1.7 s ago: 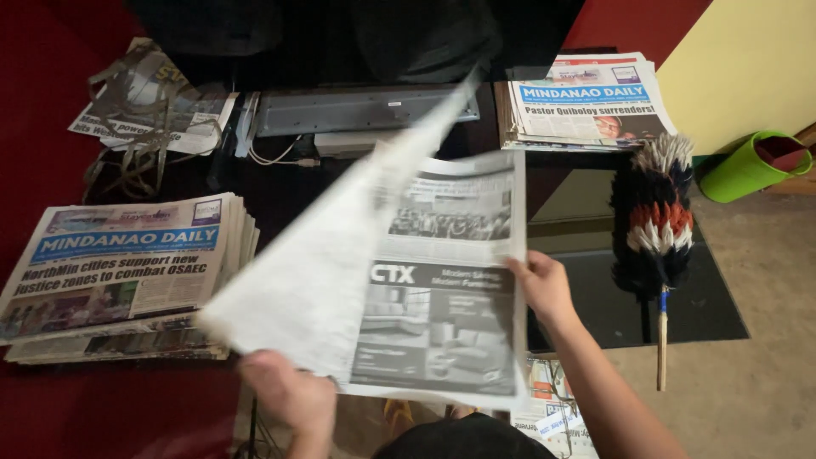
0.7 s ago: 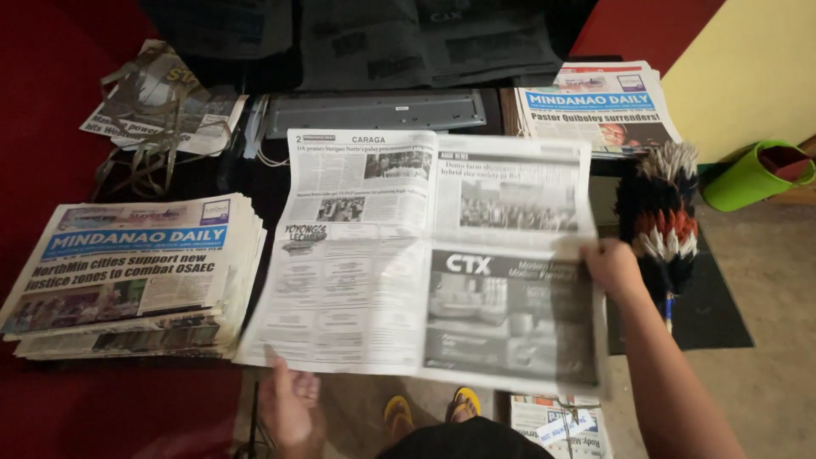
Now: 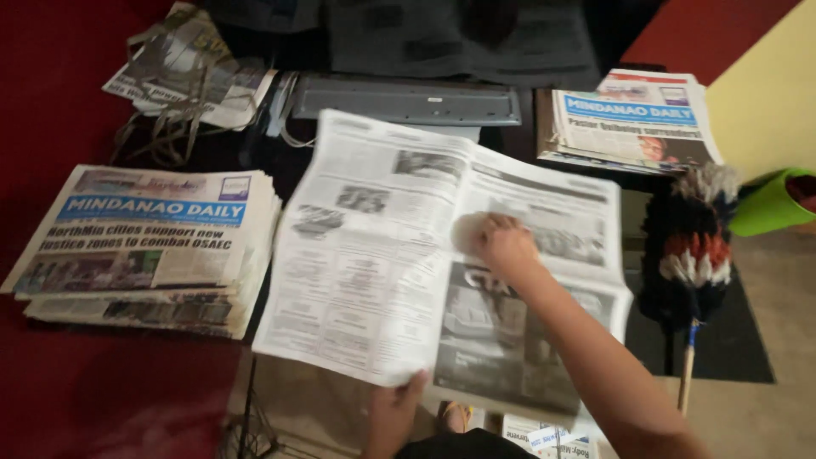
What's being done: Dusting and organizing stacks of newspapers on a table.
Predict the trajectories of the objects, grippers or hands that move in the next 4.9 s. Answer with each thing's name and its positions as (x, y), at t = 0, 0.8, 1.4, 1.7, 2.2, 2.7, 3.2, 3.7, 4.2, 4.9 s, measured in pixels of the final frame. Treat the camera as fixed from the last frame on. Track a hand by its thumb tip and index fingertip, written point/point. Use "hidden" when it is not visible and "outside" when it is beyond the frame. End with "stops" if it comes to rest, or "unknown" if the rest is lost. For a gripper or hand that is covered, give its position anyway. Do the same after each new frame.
open black-and-white newspaper: (449, 261) (445, 291) (446, 284) (433, 270) (452, 272) (458, 266) (459, 271) (463, 277) (461, 282) (452, 281)
black, red and white duster: (692, 255) (692, 255) (692, 255) (692, 255) (692, 255) (692, 255) (692, 255) (462, 249) (491, 254) (421, 251)
left hand: (419, 375)/(417, 368) (409, 411)/(407, 399) (411, 413)/(402, 395) (411, 394)/(412, 396) (430, 393)/(432, 383) (427, 387)/(428, 382) (338, 307)/(341, 293) (312, 288)/(308, 257) (308, 285)/(303, 254) (305, 287)/(299, 255)
right hand: (471, 236)/(476, 220) (459, 180)/(468, 187) (468, 151)/(480, 162) (452, 138)/(478, 119) (482, 251)/(489, 235) (445, 307)/(453, 260) (617, 305)/(651, 280) (502, 359)/(487, 348) (492, 380)/(493, 360) (480, 363)/(473, 340)

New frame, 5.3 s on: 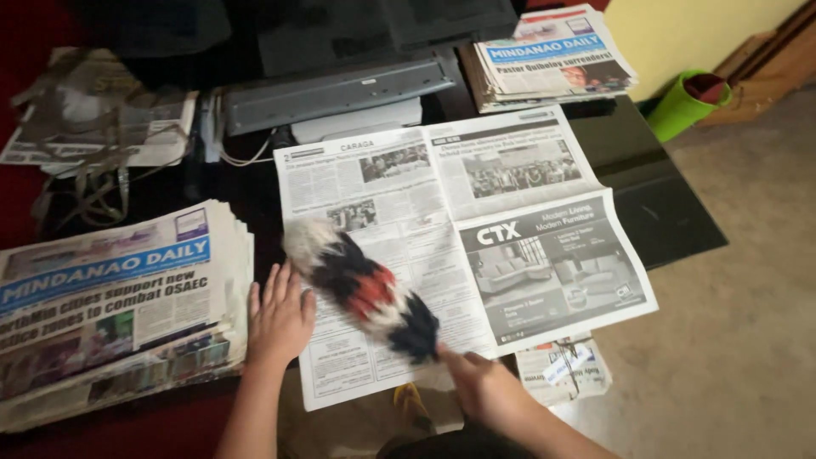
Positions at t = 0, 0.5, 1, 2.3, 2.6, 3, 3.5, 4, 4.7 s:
black, red and white duster: (370, 293) (460, 258) (696, 170) (662, 157) (662, 157) (662, 157) (662, 157) (662, 157) (651, 158)
left hand: (311, 292)/(296, 264) (316, 291)/(299, 262) (315, 293)/(297, 264) (315, 292)/(298, 263) (314, 293)/(297, 264) (313, 293)/(296, 264) (302, 233)/(303, 237) (309, 247)/(302, 260) (309, 272)/(300, 256)
right hand: (467, 372)/(445, 342) (535, 362)/(524, 349) (700, 260)/(701, 254) (657, 292)/(665, 286) (664, 287)/(670, 286) (687, 232)/(677, 234) (420, 332)/(415, 330) (476, 232)/(486, 201) (671, 247)/(693, 236)

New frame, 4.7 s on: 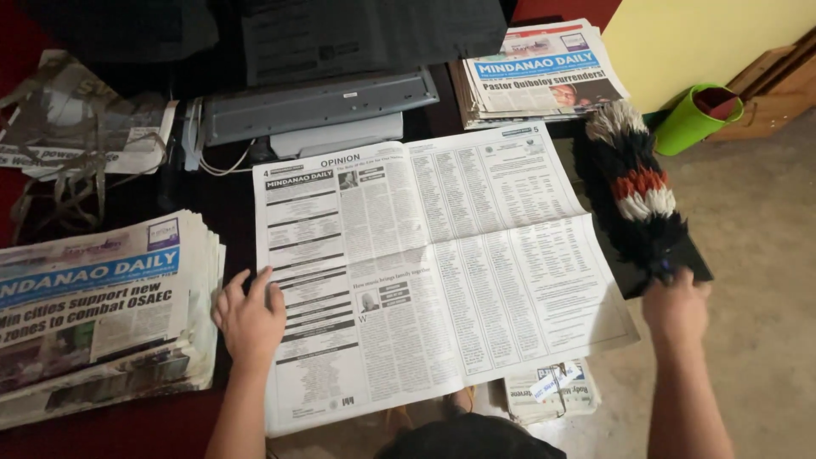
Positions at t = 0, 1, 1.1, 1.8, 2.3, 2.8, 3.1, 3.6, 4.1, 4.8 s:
black, red and white duster: (637, 187) (420, 276) (516, 225) (631, 190) (628, 183) stops
left hand: (275, 289)/(267, 272) (266, 304)/(270, 275) (267, 303)/(271, 276) (267, 301)/(271, 273) (268, 301)/(273, 275) (268, 300)/(274, 274) (269, 300)/(275, 274) (268, 300)/(274, 273) (269, 297)/(272, 271) (323, 266)/(327, 269)
right hand: (655, 281)/(678, 271) (539, 354)/(530, 343) (589, 319)/(584, 309) (653, 293)/(653, 287) (649, 281)/(655, 280) (631, 312)/(639, 302) (635, 307)/(641, 304) (642, 299)/(648, 296) (545, 318)/(544, 295) (431, 369)/(438, 363)

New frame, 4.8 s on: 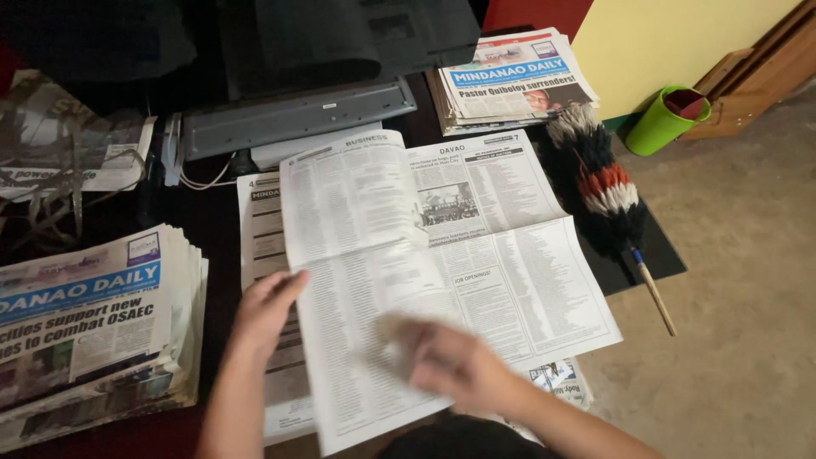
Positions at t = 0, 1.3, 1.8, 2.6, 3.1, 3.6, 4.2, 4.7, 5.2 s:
open black-and-white newspaper: (428, 261) (414, 264) (411, 264) (410, 261) (411, 263) (410, 261) (410, 265) stops
black, red and white duster: (603, 185) (553, 177) (463, 198) (509, 228) (601, 187) stops
left hand: (306, 276)/(310, 279) (257, 304)/(243, 307) (257, 308)/(244, 312) (256, 303)/(243, 309) (256, 303)/(242, 307) (256, 304)/(242, 308) (256, 300)/(242, 304) (287, 268)/(295, 260) (257, 298)/(252, 302)
right hand: (415, 372)/(423, 366) (585, 299)/(571, 287) (511, 308)/(502, 289) (595, 333)/(584, 319) (641, 287)/(650, 278) (608, 311)/(615, 308) (569, 271)/(563, 265) (330, 458)/(343, 434) (441, 303)/(460, 262)

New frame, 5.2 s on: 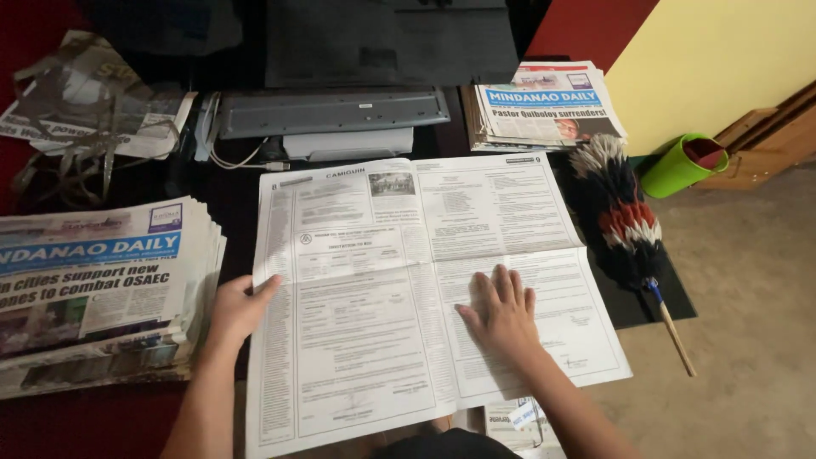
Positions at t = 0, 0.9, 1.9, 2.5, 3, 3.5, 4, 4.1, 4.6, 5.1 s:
black, red and white duster: (625, 221) (625, 221) (317, 294) (386, 330) (638, 217) (625, 215) stops
left hand: (278, 280)/(271, 283) (275, 259)/(263, 266) (266, 272)/(255, 270) (274, 266)/(263, 268) stops
right hand: (459, 310)/(482, 273) (476, 296)/(494, 260) (412, 377)/(395, 351) (499, 404)/(481, 389) (666, 312)/(671, 296) (660, 306)/(667, 293) (623, 338)/(633, 329) (627, 339)/(635, 333) (636, 333)/(643, 332) (621, 313)/(627, 311)

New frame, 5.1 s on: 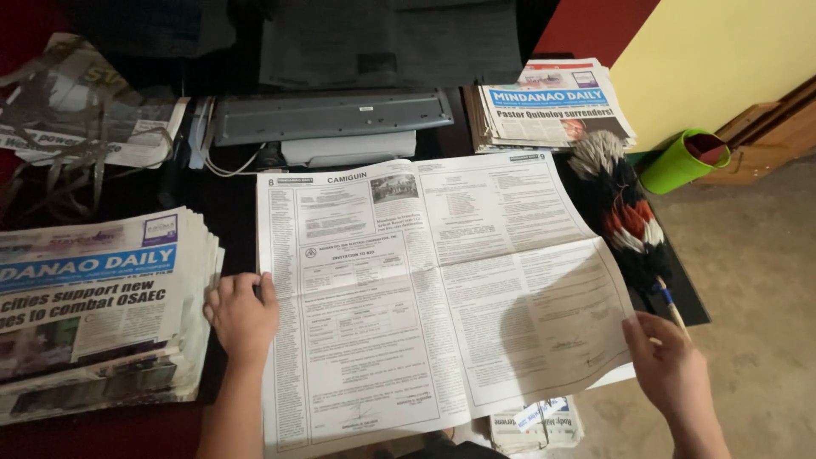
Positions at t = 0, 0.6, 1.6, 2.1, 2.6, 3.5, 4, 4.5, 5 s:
black, red and white duster: (627, 222) (627, 222) (627, 222) (533, 213) (498, 224) (561, 236) (560, 235) (499, 247) (658, 248)
left hand: (269, 278)/(257, 284) (270, 272)/(258, 275) (277, 301)/(253, 291) (265, 303)/(268, 289) (257, 311)/(264, 290) (287, 294)/(245, 287) (282, 295)/(237, 283) (273, 292)/(258, 283) (271, 292)/(254, 285)
right hand: (630, 324)/(636, 320) (443, 400)/(449, 401) (518, 288)/(546, 260) (574, 346)/(569, 336) (536, 324)/(529, 302) (587, 331)/(584, 312) (582, 330)/(580, 314) (556, 354)/(537, 340) (670, 347)/(670, 331)

